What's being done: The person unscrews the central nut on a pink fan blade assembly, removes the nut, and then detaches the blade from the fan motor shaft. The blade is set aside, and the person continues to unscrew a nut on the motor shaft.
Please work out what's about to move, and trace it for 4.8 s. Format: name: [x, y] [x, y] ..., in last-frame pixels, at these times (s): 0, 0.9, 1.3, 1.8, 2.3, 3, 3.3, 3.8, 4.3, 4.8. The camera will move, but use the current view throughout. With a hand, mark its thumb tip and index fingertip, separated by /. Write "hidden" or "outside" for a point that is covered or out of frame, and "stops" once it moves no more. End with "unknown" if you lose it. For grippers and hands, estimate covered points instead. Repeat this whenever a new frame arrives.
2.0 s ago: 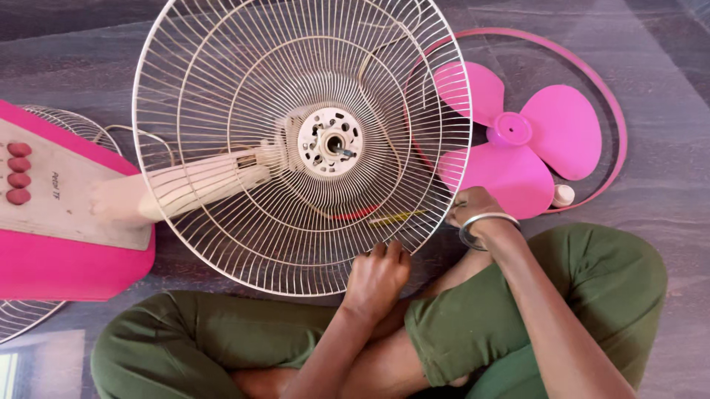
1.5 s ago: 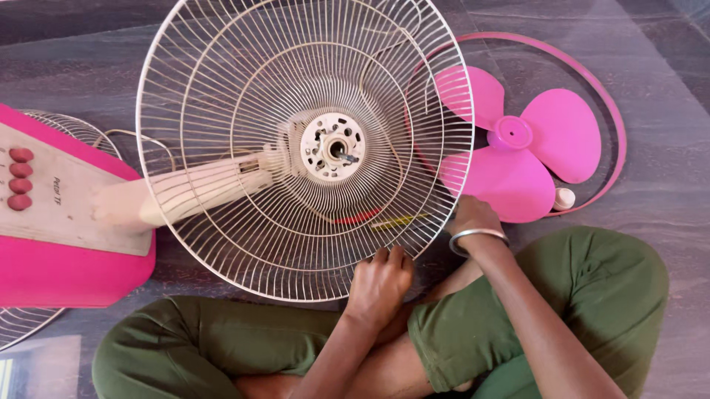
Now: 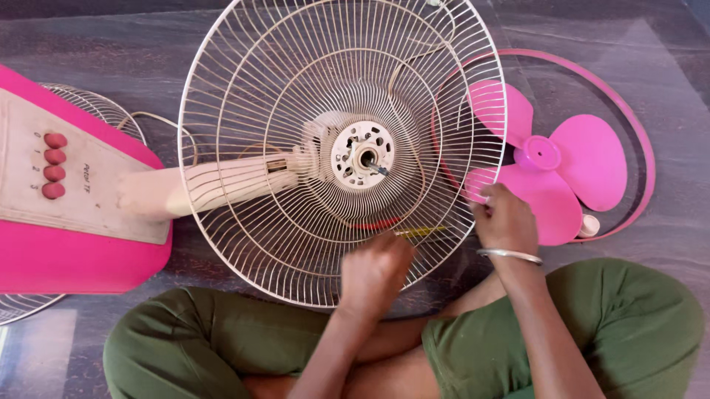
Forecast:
left hand: [410, 253]/[399, 256] [338, 170]/[349, 138] [335, 170]/[354, 135] [349, 168]/[354, 135] [354, 174]/[356, 141] [350, 182]/[353, 148] [355, 178]/[355, 148] [356, 183]/[353, 150] stops
right hand: [470, 205]/[475, 192] [376, 179]/[376, 149] [376, 179]/[375, 146] [377, 178]/[377, 143] [381, 181]/[376, 146] [385, 182]/[377, 152] [385, 183]/[380, 150] [381, 184]/[383, 156] [383, 180]/[382, 156] [367, 195]/[383, 154]

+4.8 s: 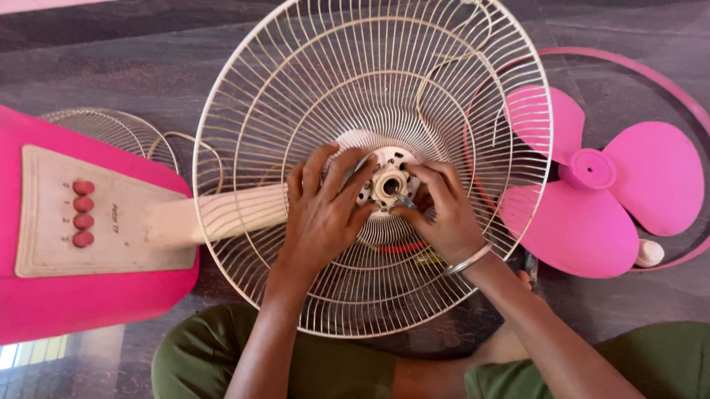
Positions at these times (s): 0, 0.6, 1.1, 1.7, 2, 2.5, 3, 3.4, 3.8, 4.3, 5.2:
right hand: [391, 213]/[406, 169] [385, 208]/[404, 165] [387, 211]/[399, 165] [387, 209]/[405, 163] [390, 209]/[401, 162] [388, 209]/[404, 164] [390, 210]/[402, 164] [393, 207]/[399, 161] [391, 207]/[398, 162] [400, 207]/[395, 160] [404, 201]/[395, 161]

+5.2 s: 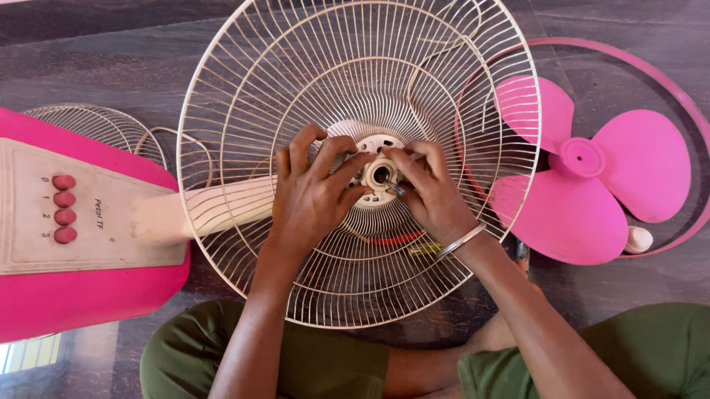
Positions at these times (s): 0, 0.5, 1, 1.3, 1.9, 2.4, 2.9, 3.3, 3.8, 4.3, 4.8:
left hand: [368, 194]/[366, 160] [366, 195]/[367, 159] [367, 197]/[363, 162] [363, 196]/[365, 159] [363, 195]/[364, 161] [362, 197]/[364, 162] [361, 197]/[360, 167] [358, 190]/[365, 141] [354, 193]/[372, 155] [361, 194]/[368, 149] [363, 190]/[369, 155]
right hand: [395, 192]/[385, 151] [397, 192]/[388, 154] [396, 188]/[380, 152] [382, 200]/[389, 149] [371, 200]/[389, 156] [376, 198]/[392, 150] [379, 196]/[393, 150] [376, 199]/[393, 152] [379, 197]/[390, 150] [376, 201]/[392, 149] [376, 195]/[386, 149]

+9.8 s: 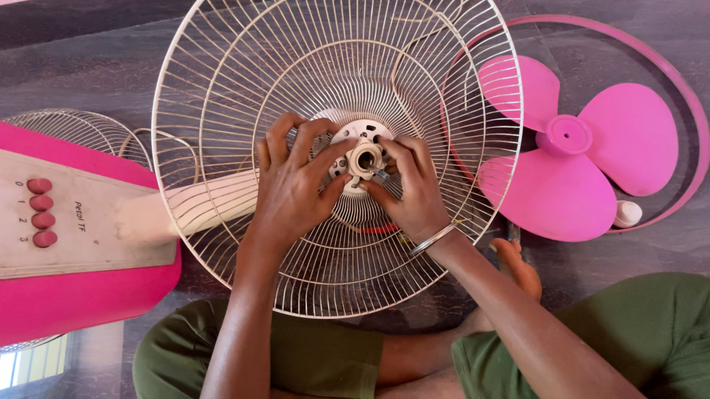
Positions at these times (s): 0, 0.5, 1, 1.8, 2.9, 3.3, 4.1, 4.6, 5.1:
left hand: [348, 180]/[350, 147] [350, 183]/[347, 152] [352, 184]/[344, 160] [347, 175]/[351, 141] [354, 180]/[350, 146] [353, 180]/[351, 148] [346, 173]/[359, 142] [352, 180]/[354, 147] [350, 169]/[359, 124]
right hand: [358, 189]/[379, 138] [367, 186]/[376, 135] [364, 186]/[376, 138] [366, 184]/[373, 139] [368, 183]/[379, 128] [365, 182]/[378, 135] [365, 186]/[378, 137] [373, 186]/[373, 138] [367, 185]/[374, 137]

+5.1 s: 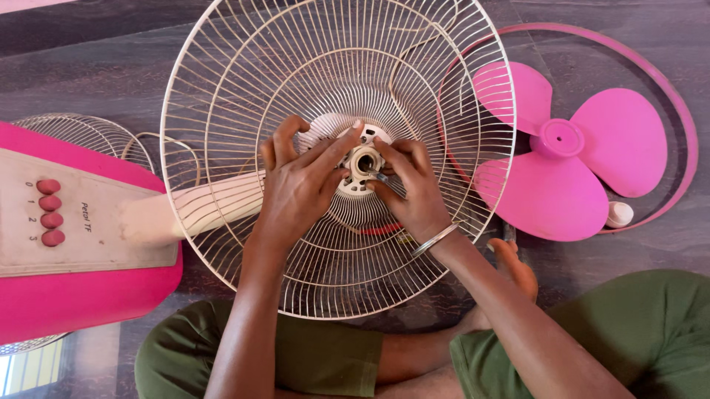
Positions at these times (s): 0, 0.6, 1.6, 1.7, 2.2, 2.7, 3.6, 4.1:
left hand: [349, 171]/[359, 128] [352, 183]/[355, 144] [353, 185]/[353, 150] [354, 184]/[354, 151] [355, 188]/[351, 159] [355, 188]/[349, 165] [354, 182]/[349, 145] [354, 182]/[355, 150]
right hand: [366, 187]/[373, 140] [367, 193]/[379, 134] [361, 192]/[379, 143] [364, 189]/[380, 143] [361, 193]/[383, 137] [370, 186]/[376, 142] [360, 200]/[380, 140] [361, 190]/[373, 139]

